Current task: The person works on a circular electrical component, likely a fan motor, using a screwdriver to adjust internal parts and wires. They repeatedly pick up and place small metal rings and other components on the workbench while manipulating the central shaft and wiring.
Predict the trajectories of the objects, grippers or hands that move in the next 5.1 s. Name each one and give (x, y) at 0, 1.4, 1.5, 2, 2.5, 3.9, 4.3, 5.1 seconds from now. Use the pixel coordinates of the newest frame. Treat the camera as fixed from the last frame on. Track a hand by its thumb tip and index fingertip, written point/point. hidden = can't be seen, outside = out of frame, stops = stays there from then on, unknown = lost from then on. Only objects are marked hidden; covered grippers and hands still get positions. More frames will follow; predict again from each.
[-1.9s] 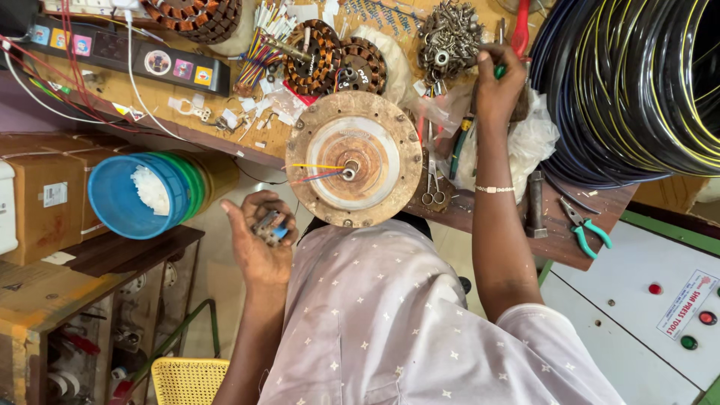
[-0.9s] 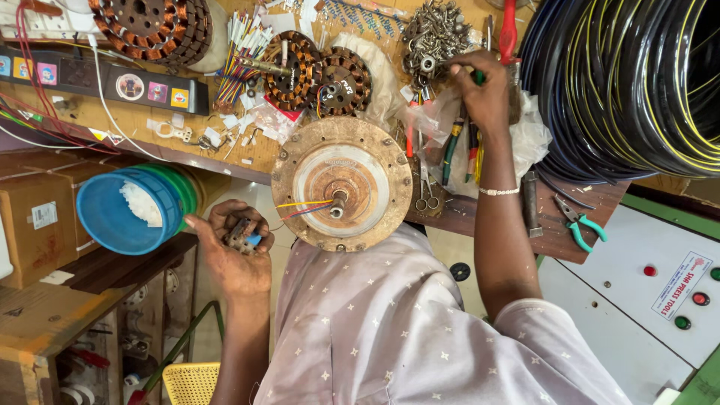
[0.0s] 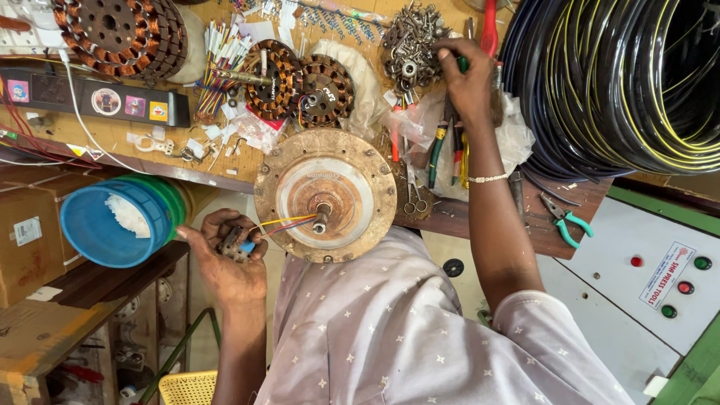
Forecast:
small metal bracket with blue connector: (237, 244) (224, 246) (222, 246) (217, 245) (208, 249) (185, 244) (261, 247) (327, 238)
green-handled screwdriver: (462, 64) hidden hidden (440, 52) hidden (475, 71) (412, 212) hidden
left hand: (174, 231)/(228, 219) (161, 236)/(216, 222) (157, 238)/(213, 224) (152, 239)/(208, 223) (145, 247)/(199, 229) (124, 254)/(177, 224) (254, 249)/(276, 220) (350, 222)/(352, 203)
right hand: (443, 50)/(438, 39) (424, 28)/(424, 21) (432, 31)/(429, 21) (423, 40)/(418, 31) (401, 21)/(401, 5) (445, 66)/(446, 73) (380, 207)/(386, 199) (375, 214)/(377, 210)

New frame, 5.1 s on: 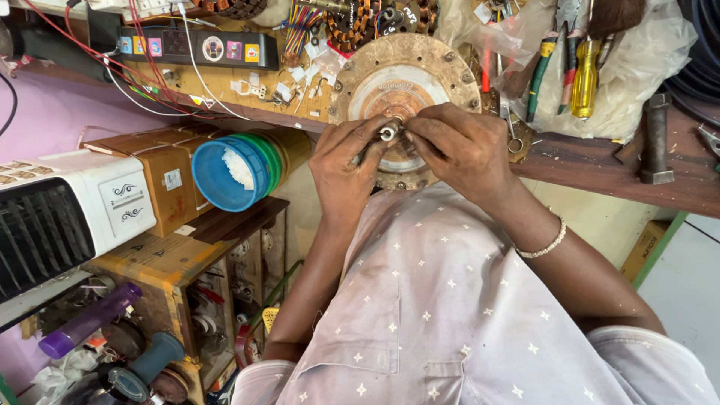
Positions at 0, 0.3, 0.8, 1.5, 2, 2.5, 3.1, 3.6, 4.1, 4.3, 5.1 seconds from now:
small metal bracket with blue connector: (358, 158) (358, 157) (358, 154) (361, 158) (357, 158) (359, 153) (355, 151) (353, 143) stops
right hand: (412, 131)/(411, 123) (409, 129)/(410, 119) (405, 122)/(411, 116) (410, 129)/(408, 117) (407, 130)/(411, 117) outside outside (413, 122)/(421, 108) (404, 120)/(410, 104) (402, 119)/(409, 108) (402, 117)/(402, 102)

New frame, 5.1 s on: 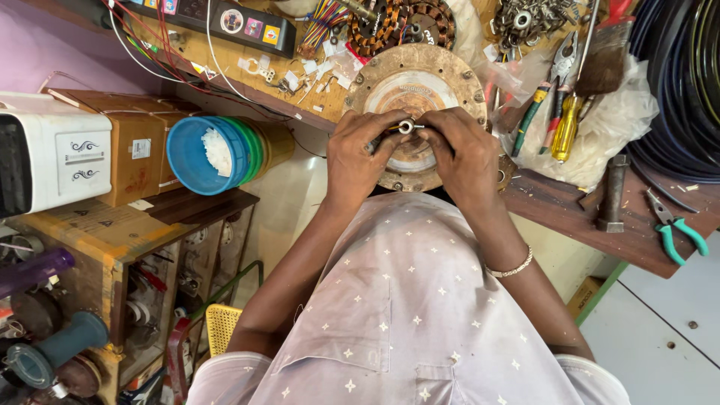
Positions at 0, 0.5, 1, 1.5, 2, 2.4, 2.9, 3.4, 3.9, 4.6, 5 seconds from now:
green-handled screwdriver: hidden hidden hidden hidden hidden (597, 8) (484, 141) (464, 144) (460, 145) (455, 144) (454, 142)
left hand: (402, 136)/(403, 112) (401, 135)/(403, 111) (392, 140)/(400, 115) (389, 139)/(397, 114) (387, 137)/(395, 112) (391, 140)/(395, 115) (402, 138)/(405, 115) stops
right hand: (422, 129)/(426, 116) (421, 130)/(428, 119) (554, 88)/(546, 92) (557, 6)/outside (550, 7)/outside outside (443, 133)/(450, 118) (425, 135)/(436, 92) (423, 133)/(429, 115) (423, 130)/(430, 115) (423, 125)/(430, 116)

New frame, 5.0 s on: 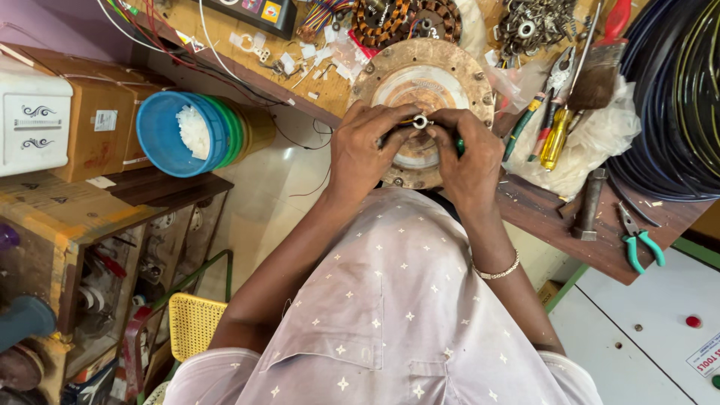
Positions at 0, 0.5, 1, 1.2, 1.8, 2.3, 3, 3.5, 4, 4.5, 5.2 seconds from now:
small metal bracket with blue connector: (384, 138) (363, 139) (350, 161) (347, 148) (402, 177) (409, 186) (419, 171) (394, 159) (389, 167) (475, 180) (504, 195)
green-handled screwdriver: (460, 145) (473, 140) (483, 133) (512, 132) (473, 181) (469, 169) (485, 172) (513, 178) (511, 203) (610, 213) (596, 168)
left hand: (409, 133)/(414, 106) (357, 156)/(344, 109) (317, 158)/(358, 137) (328, 158)/(342, 124) (408, 193)/(395, 156) (404, 198)/(413, 164) (419, 194)/(410, 146) (406, 183)/(362, 123) (408, 175)/(403, 142) (491, 214)/(460, 119) (507, 232)/(535, 159)
right hand: (431, 125)/(439, 116) (449, 119)/(456, 114) (456, 117)/(463, 107) (477, 114)/(490, 110) (426, 169)/(441, 163) (427, 172)/(439, 157) (434, 179)/(449, 147) (550, 150)/(544, 122) (525, 196)/(540, 164) (581, 216)/outside (597, 179)/(636, 128)

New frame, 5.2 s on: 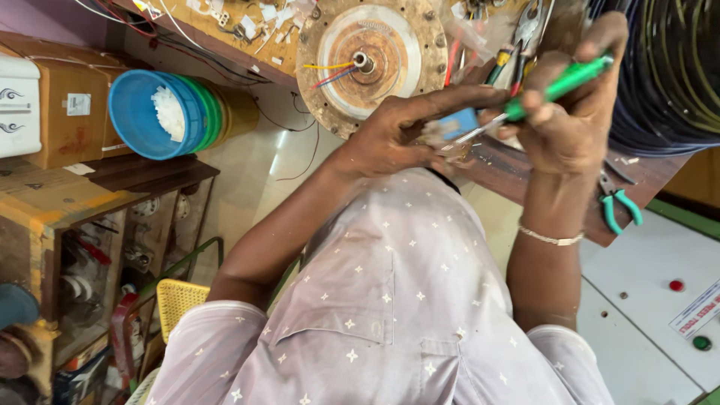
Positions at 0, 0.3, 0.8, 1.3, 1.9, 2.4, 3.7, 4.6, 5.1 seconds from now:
small metal bracket with blue connector: (450, 130) (461, 95) (476, 111) (486, 119) (631, 337) (459, 150) (442, 160) (442, 169) (441, 167)
green-handled screwdriver: (542, 94) (580, 92) (599, 128) (666, 159) (706, 193) (608, 180) (596, 224) (601, 208) (615, 233)
left hand: (451, 165)/(482, 92) (461, 137)/(474, 65) (473, 136)/(492, 80) (480, 145)/(502, 87) (585, 350)/(660, 311) (474, 186)/(477, 118) (447, 177)/(452, 133) (445, 187)/(452, 141) (444, 179)/(449, 140)
right hand: (542, 103)/(581, 48) (577, 103)/(677, 25) (585, 140)/(677, 97) (649, 149)/outside (718, 205)/outside (619, 184)/(644, 165) (570, 206)/(615, 212) (567, 186)/(609, 183) (572, 215)/(592, 206)

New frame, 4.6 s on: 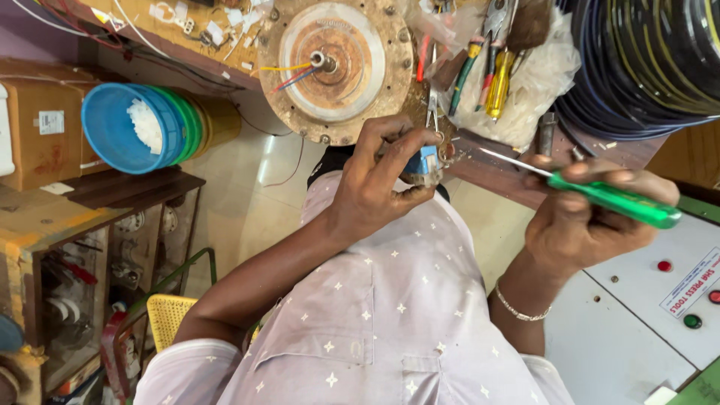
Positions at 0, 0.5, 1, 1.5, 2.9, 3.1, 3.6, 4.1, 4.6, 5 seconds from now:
small metal bracket with blue connector: (424, 164) (423, 162) (419, 151) (321, 131) (306, 69) (309, 69) (312, 64) (316, 64) (324, 62) (317, 54)
green-handled screwdriver: (591, 192) (608, 218) (476, 152) (431, 102) (426, 12) (422, 21) (372, 33) (367, 24) (373, 26) outside
round fan motor with shaft and wires: (334, 65) (334, 65) (334, 65) (334, 65) (326, 41) (326, 42) (320, 34) (318, 40) (317, 45) (317, 37)
left hand: (430, 182)/(432, 135) (429, 175)/(428, 134) (424, 155)/(422, 119) (342, 144)/(317, 106) (332, 81)/(291, 37) (329, 79)/(296, 31) (330, 76)/(298, 21) (331, 69)/(300, 24) (329, 71)/(298, 28) (329, 66)/(303, 17)
right hand: (554, 172)/(597, 166) (561, 202)/(582, 190) (432, 151)/(440, 153) (384, 104)/(381, 60) outside/(383, 9) (379, 7)/(379, 16) (337, 48)/(335, 26) (336, 42)/(337, 28) (342, 43)/(343, 30) outside/(345, 3)

